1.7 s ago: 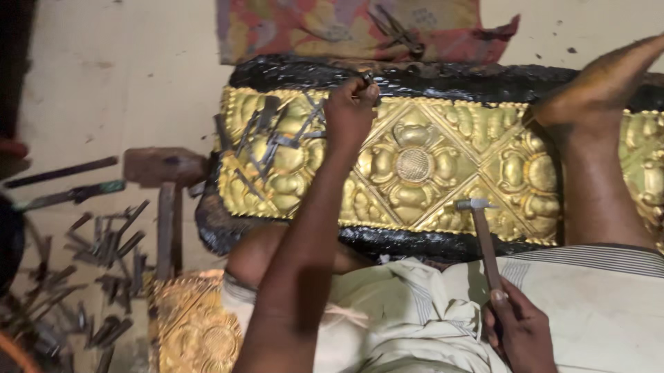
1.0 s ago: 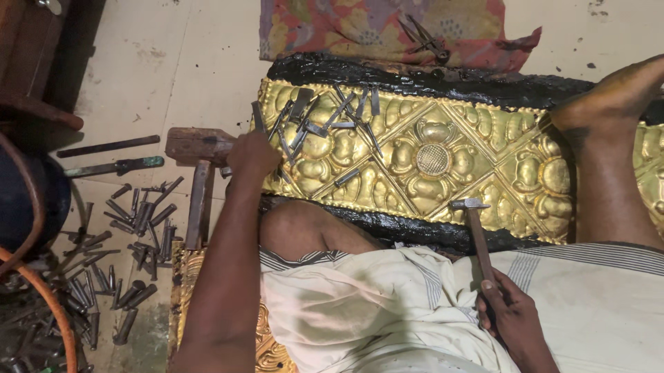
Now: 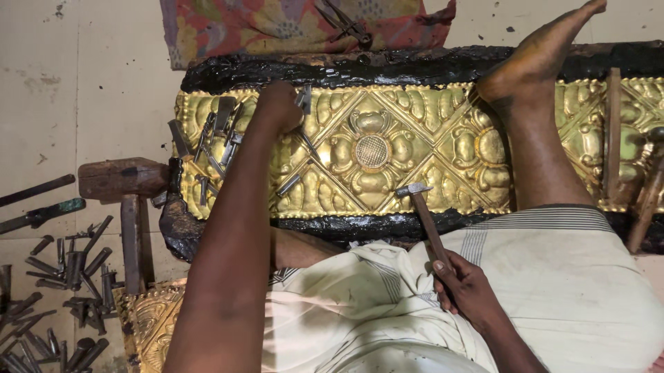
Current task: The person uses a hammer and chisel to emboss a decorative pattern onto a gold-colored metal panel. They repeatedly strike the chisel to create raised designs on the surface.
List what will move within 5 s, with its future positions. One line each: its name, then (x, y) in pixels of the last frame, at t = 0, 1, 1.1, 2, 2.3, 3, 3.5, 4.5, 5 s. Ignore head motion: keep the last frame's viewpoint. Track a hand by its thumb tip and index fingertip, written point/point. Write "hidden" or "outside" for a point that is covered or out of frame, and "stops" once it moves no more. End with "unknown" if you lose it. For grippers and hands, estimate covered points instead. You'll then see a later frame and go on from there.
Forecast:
small cross-peen hammer: (430, 228) (464, 179) (456, 173) (406, 84) (425, 70) (496, 17) (554, 1) (426, 71) (386, 93)
steel embossing chisel: (299, 100) (345, 97) (352, 100) (359, 94) (363, 96) (363, 98) (356, 98) stops
left hand: (302, 111)/(294, 104) (353, 104)/(355, 97) (360, 104)/(361, 103) (365, 100)/(369, 100) (367, 102)/(371, 102) (366, 104)/(367, 104) (364, 101)/(366, 102) (360, 99)/(363, 96) (362, 101)/(362, 97)
right hand: (436, 263)/(427, 262) (459, 229)/(467, 208) (463, 219)/(468, 199) (437, 122)/(435, 100) (432, 123)/(430, 115) (444, 117)/(432, 86) (465, 107)/(451, 84) (469, 95)/(470, 82) (434, 135)/(420, 106)

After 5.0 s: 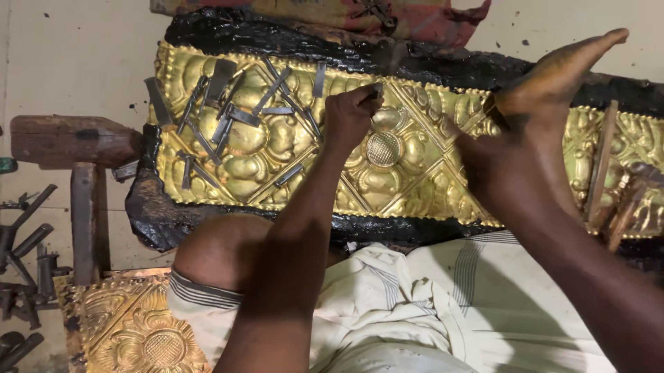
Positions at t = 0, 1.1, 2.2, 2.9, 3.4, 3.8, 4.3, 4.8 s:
small cross-peen hammer: (425, 98) (587, 75) (470, 169) (509, 111) (511, 120) (461, 123) (527, 151) (571, 191)
steel embossing chisel: (376, 93) (376, 110) (375, 99) (376, 99) (379, 106) (381, 101) (381, 114) (381, 117)
left hand: (380, 97)/(379, 92) (380, 110)/(376, 105) (380, 105)/(383, 99) (377, 103)/(384, 96) (380, 108)/(383, 105) (379, 110)/(383, 103) (378, 115)/(383, 110) (376, 118)/(383, 109)
right hand: (469, 154)/(459, 120) (508, 166)/(522, 121) (467, 221)/(478, 186) (514, 180)/(526, 152) (508, 172)/(503, 170) (470, 187)/(478, 149) (509, 211)/(528, 183) (482, 230)/(514, 212)

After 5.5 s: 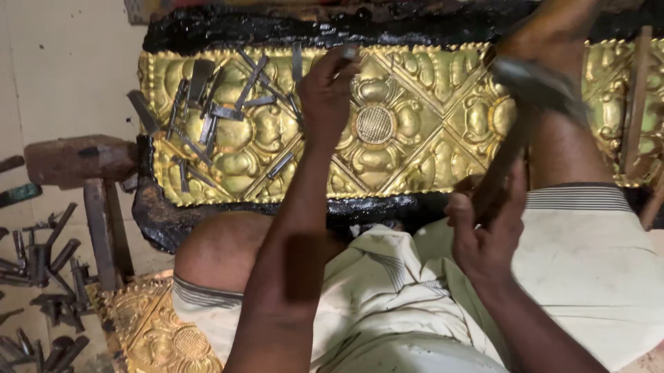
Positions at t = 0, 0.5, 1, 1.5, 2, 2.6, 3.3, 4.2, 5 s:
small cross-peen hammer: (514, 140) (519, 142) outside hidden hidden hidden hidden hidden hidden
ball-peen hammer: (654, 202) (654, 202) (654, 202) (631, 159) (609, 120) (549, 92) (467, 105) (454, 127) (544, 134)
steel embossing chisel: (347, 57) (327, 58) (325, 55) (354, 66) (373, 78) (383, 84) (385, 89) (389, 97) (336, 55)
left hand: (355, 65)/(355, 48) (339, 61)/(333, 52) (342, 60)/(335, 52) (355, 74)/(361, 61) (372, 81)/(382, 70) (368, 88)/(386, 74) (367, 95)/(386, 75) (367, 100)/(387, 86) (350, 60)/(344, 45)
right hand: (469, 189)/(505, 156) (461, 159)/(464, 155) outside (574, 47)/(581, 44) (555, 179)/(554, 175) (482, 162)/(487, 151) (435, 153)/(448, 150) (432, 171)/(441, 166) (464, 149)/(471, 148)

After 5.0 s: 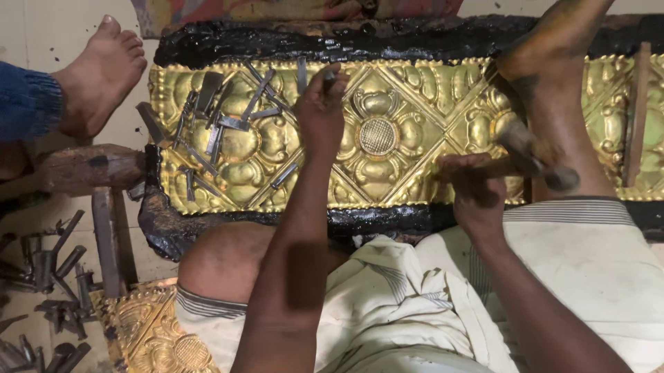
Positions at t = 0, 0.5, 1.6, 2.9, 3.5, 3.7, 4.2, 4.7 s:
ball-peen hammer: (508, 166) (464, 103) (491, 59) (433, 115) (473, 110) (458, 121) (534, 63) (486, 71)
steel embossing chisel: (330, 79) (349, 86) (360, 88) (374, 97) (360, 81) (348, 91) (361, 92) (362, 91)
left hand: (344, 83)/(338, 69) (361, 92)/(363, 81) (371, 89)/(369, 82) (373, 100)/(378, 93) (364, 95)/(362, 83) (357, 95)/(354, 80) (364, 97)/(367, 88) (367, 95)/(370, 88)
right hand: (454, 168)/(461, 167) (468, 155)/(482, 117) (496, 132)/(526, 82) (428, 161)/(433, 112) (456, 167)/(469, 131) (460, 171)/(476, 129) (493, 142)/(518, 76) (483, 139)/(511, 77)

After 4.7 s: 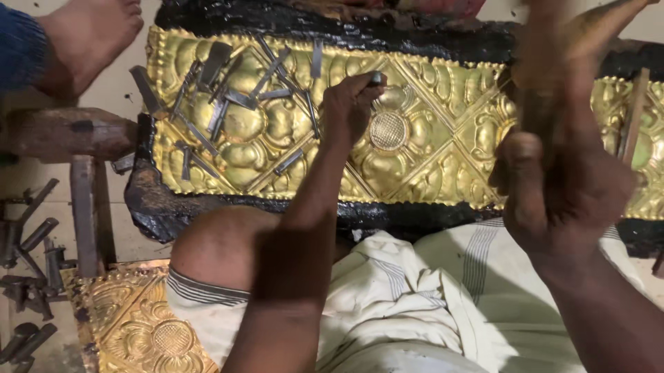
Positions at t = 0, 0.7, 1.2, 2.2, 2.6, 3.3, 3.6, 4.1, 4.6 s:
ball-peen hammer: (539, 73) (446, 102) (518, 118) (541, 131) (518, 159) (434, 149) (431, 148) (575, 171) (507, 129)
steel embossing chisel: (375, 80) (381, 95) (385, 97) (388, 96) (390, 100) (398, 108) (399, 110) (328, 51) (370, 65)
left hand: (379, 85)/(383, 78) (376, 89)/(378, 82) (382, 100)/(386, 91) (386, 93)/(390, 90) (379, 101)/(394, 93) (383, 110)/(403, 101) (387, 107)/(403, 103) (349, 59)/(345, 55) (379, 75)/(382, 61)
right hand: (520, 141)/(570, 81) (457, 148)/(466, 101) (479, 168)/(502, 125) (512, 188)/(536, 147) (480, 192)/(502, 152) (448, 180)/(457, 150) (438, 181)/(445, 148) (502, 185)/(507, 178) (483, 171)/(495, 147)

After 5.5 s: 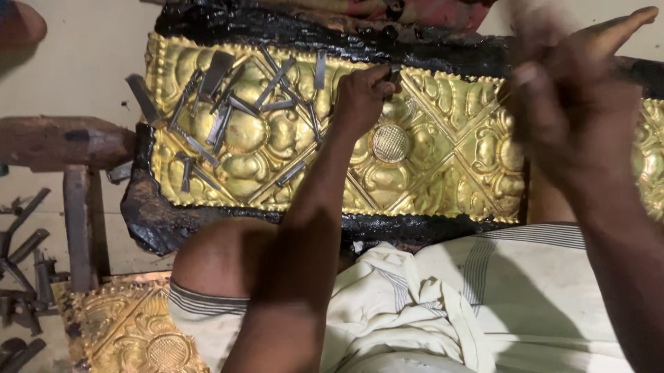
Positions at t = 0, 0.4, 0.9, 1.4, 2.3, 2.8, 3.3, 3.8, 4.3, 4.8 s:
ball-peen hammer: (534, 41) (554, 22) (444, 88) (498, 68) (456, 105) (503, 170) (517, 175) (562, 41) (597, 53) (630, 65)
steel embossing chisel: (393, 74) (394, 69) (390, 78) (391, 85) (386, 102) (348, 59) (398, 69) (411, 70) stops
left hand: (394, 84)/(397, 76) (397, 85)/(396, 77) (390, 82)/(397, 72) (390, 90)/(389, 85) (386, 100)/(388, 91) (368, 58)/(365, 52) (406, 75)/(404, 72) (414, 80)/(408, 75) stops
right hand: (514, 82)/(520, 71) (529, 73)/(556, 17) (462, 114)/(459, 69) (493, 131)/(511, 85) (466, 156)/(479, 117) (489, 214)/(508, 182) (503, 222)/(526, 186) (546, 104)/(567, 55) (502, 100)/(508, 57) (562, 124)/(581, 81)

